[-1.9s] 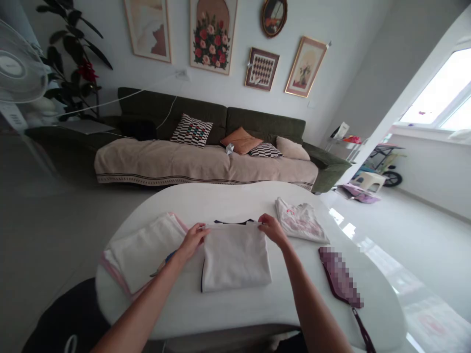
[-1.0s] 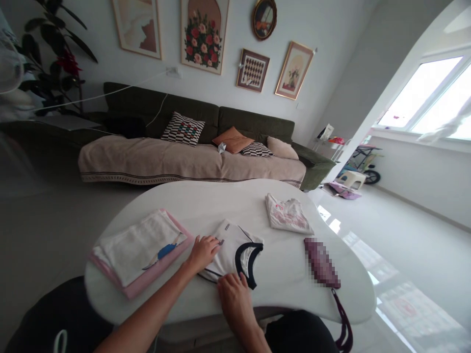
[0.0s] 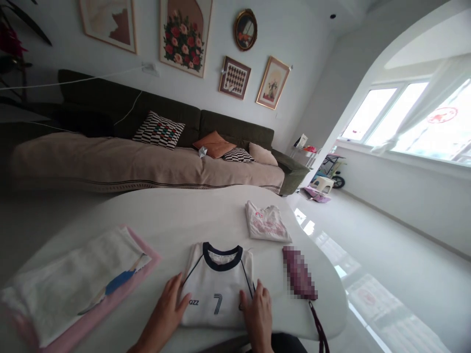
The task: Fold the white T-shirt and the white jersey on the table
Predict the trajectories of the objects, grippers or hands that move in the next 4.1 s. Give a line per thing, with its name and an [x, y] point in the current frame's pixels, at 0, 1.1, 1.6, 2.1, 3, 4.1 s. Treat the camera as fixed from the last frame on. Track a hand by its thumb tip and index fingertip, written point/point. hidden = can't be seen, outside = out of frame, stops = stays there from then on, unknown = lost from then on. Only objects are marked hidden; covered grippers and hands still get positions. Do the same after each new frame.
white jersey with navy collar: [219, 286] [270, 217] [270, 222] [266, 230] stops
white T-shirt with blue print: [77, 282] [77, 282] [77, 282] [86, 275] [101, 270] [231, 262]
right hand: [246, 289]/[255, 278] [285, 219]/[290, 214] [261, 231]/[263, 225] [243, 296]/[245, 279] [245, 294]/[246, 279] [241, 247]/[239, 246]

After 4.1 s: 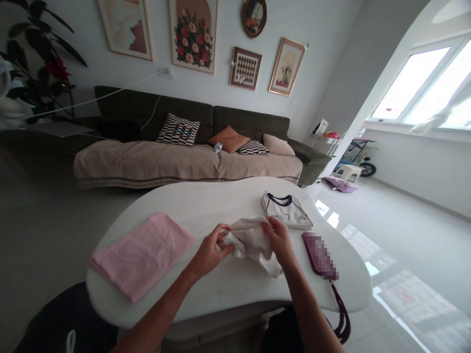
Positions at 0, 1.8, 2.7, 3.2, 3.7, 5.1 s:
white T-shirt with blue print: [252, 242] [230, 232] [230, 243] [242, 261] [253, 276] [229, 248]
left hand: [231, 248]/[231, 234] [252, 323]/[259, 315] [192, 285]/[199, 267] [178, 308]/[183, 299] [167, 218]/[168, 217] [224, 234]/[225, 225]
right hand: [261, 226]/[259, 226] [205, 236]/[197, 229] [282, 297]/[272, 286] [329, 287]/[325, 268] [315, 215]/[314, 216] [280, 279]/[277, 282]

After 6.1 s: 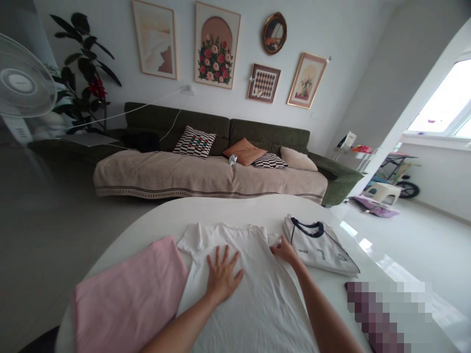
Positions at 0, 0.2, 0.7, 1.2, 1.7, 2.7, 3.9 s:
left hand: [242, 272]/[240, 253] [243, 271]/[239, 253] [243, 272]/[239, 253] [243, 272]/[239, 252] [244, 271]/[239, 251] [244, 271]/[239, 252] outside/[211, 350]
right hand: [275, 249]/[276, 241] [274, 246]/[272, 244] [306, 251]/[302, 241] [261, 240]/[264, 232] [247, 232]/[254, 224] [263, 271]/[267, 256] [275, 338]/[284, 310]

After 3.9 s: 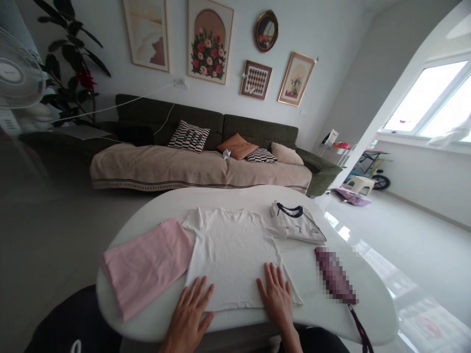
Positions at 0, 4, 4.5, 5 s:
white T-shirt with blue print: [235, 257] [247, 259] [241, 256] [240, 255]
left hand: [208, 313]/[214, 288] [214, 214]/[216, 212] stops
right hand: [259, 282]/[267, 265] [222, 281]/[221, 272] [238, 220]/[238, 221] [236, 218]/[238, 217]

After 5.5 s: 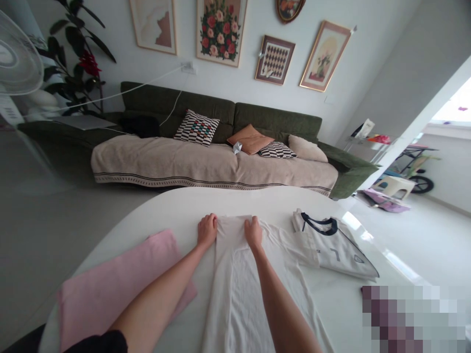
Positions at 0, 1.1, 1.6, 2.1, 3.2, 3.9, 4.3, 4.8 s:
white T-shirt with blue print: [254, 286] [264, 302] [263, 300] [264, 299] [257, 288] [263, 293] [261, 293] [258, 294]
left hand: [215, 221]/[217, 220] [222, 226]/[229, 225] [222, 226]/[229, 225] [222, 226]/[229, 225] [217, 222]/[219, 222] [216, 222]/[219, 218] [227, 229]/[228, 219] [228, 233]/[230, 223]
right hand: [249, 223]/[249, 222] outside unknown

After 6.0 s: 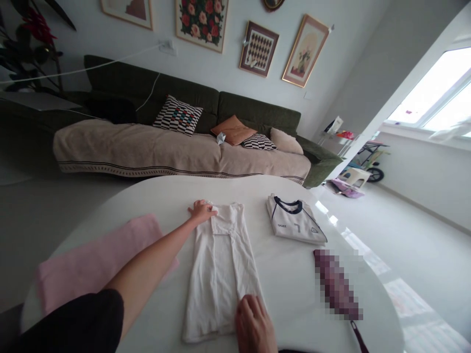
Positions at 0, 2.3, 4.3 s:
white T-shirt with blue print: [222, 270] [222, 264] [218, 306]
left hand: [215, 212]/[211, 212] [231, 217]/[223, 206] outside

